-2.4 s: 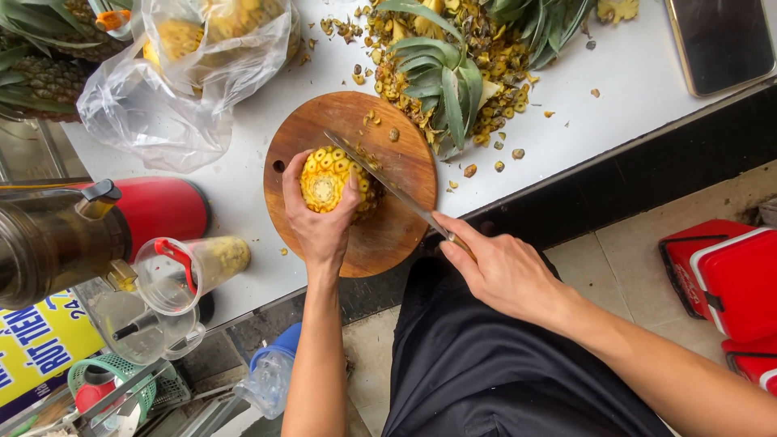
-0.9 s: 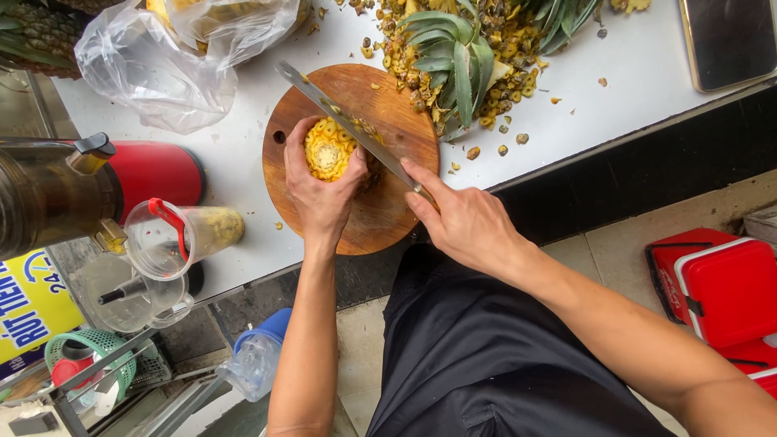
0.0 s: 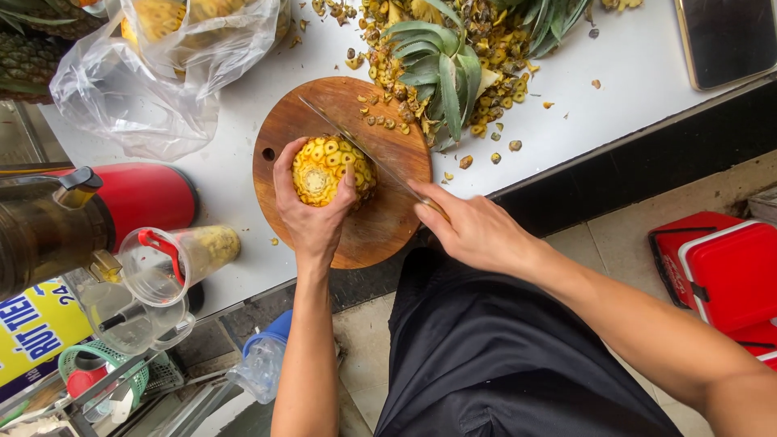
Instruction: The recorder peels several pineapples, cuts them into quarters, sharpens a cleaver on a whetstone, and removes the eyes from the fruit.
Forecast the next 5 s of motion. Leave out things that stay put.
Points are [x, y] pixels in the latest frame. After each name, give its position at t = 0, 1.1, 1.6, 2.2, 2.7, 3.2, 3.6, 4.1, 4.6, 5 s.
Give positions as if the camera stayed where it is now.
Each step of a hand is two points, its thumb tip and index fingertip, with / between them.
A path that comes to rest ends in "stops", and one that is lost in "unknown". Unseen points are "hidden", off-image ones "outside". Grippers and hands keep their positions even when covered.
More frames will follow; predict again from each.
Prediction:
knife with wooden handle: [374, 159] [388, 195] [361, 154] [399, 150] [387, 190] [366, 159] [393, 161] [378, 185] [394, 185] [396, 182]
left hand: [351, 176]/[304, 145] [351, 172]/[302, 142] [352, 176]/[304, 143] [353, 194]/[313, 135] [350, 173]/[307, 139] [354, 177]/[311, 145] [352, 195]/[319, 143] [349, 169]/[310, 138] stops
right hand: [426, 215]/[418, 184] [440, 255]/[435, 207] [418, 214]/[411, 179] [433, 205]/[429, 181] [440, 251]/[433, 204] [422, 220]/[416, 182] [437, 212]/[432, 191] [435, 250]/[430, 201] [438, 240]/[432, 197] [437, 231]/[431, 195]

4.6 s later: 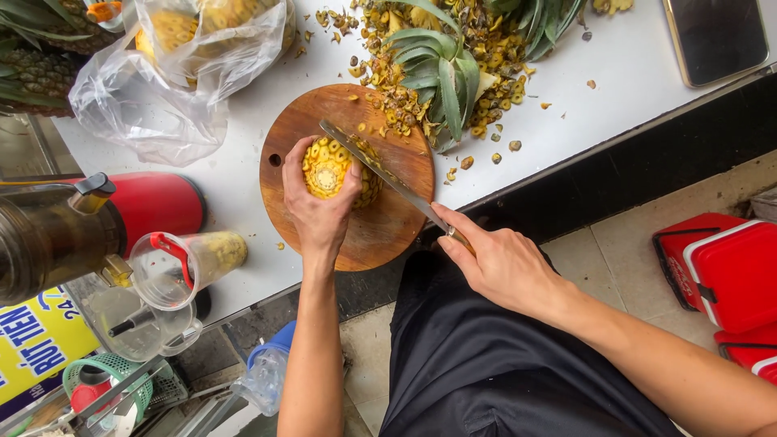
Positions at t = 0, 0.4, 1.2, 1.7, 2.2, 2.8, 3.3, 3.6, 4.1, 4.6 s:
peeled yellow pineapple: [339, 170] [337, 172] [341, 163] [340, 163] [340, 161] [339, 169] [342, 160] [339, 162] [341, 164] [322, 174]
knife with wooden handle: [393, 181] [395, 177] [378, 182] [387, 178] [383, 154] [403, 146] [370, 184] [345, 151] [394, 169] [423, 140]
left hand: [355, 167]/[312, 140] [353, 168]/[312, 141] [355, 165]/[311, 131] [360, 172]/[317, 132] [360, 172]/[316, 131] [353, 189]/[318, 121] [358, 165]/[310, 131] [361, 165]/[314, 131] [358, 172]/[313, 132] [327, 195]/[296, 134]
right hand: [436, 234]/[431, 193] [436, 226]/[430, 191] [437, 245]/[432, 197] [434, 232]/[429, 186] [434, 211]/[427, 179] [436, 199]/[434, 175] [432, 243]/[427, 194] [414, 213]/[410, 172] [438, 221]/[431, 181] [450, 185]/[443, 161]

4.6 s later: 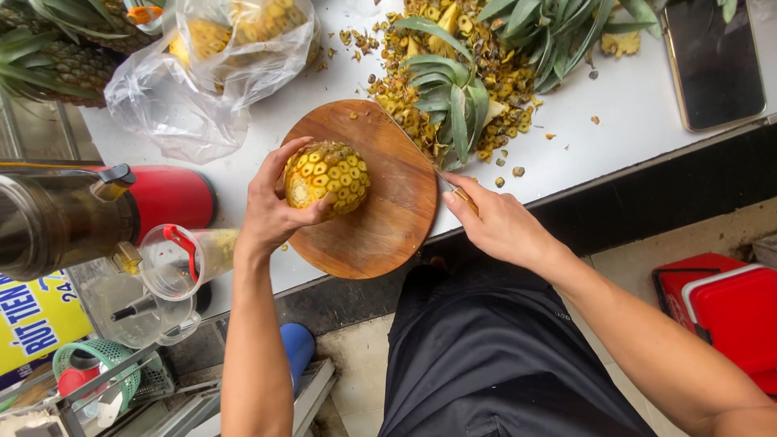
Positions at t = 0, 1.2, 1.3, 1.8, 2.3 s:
peeled yellow pineapple: [328, 178] [348, 187] [348, 187] [345, 175] [350, 318]
knife with wooden handle: [422, 155] [547, 236] [505, 227] [368, 133] [453, 321]
left hand: [330, 198]/[308, 139] [432, 59]/outside [396, 72]/[414, 2] [367, 202]/[353, 132] [517, 249]/[530, 181]
right hand: [445, 201]/[442, 179] [553, 280]/[638, 205] [525, 276]/[597, 203] [408, 193]/[421, 130] [567, 301]/[578, 245]

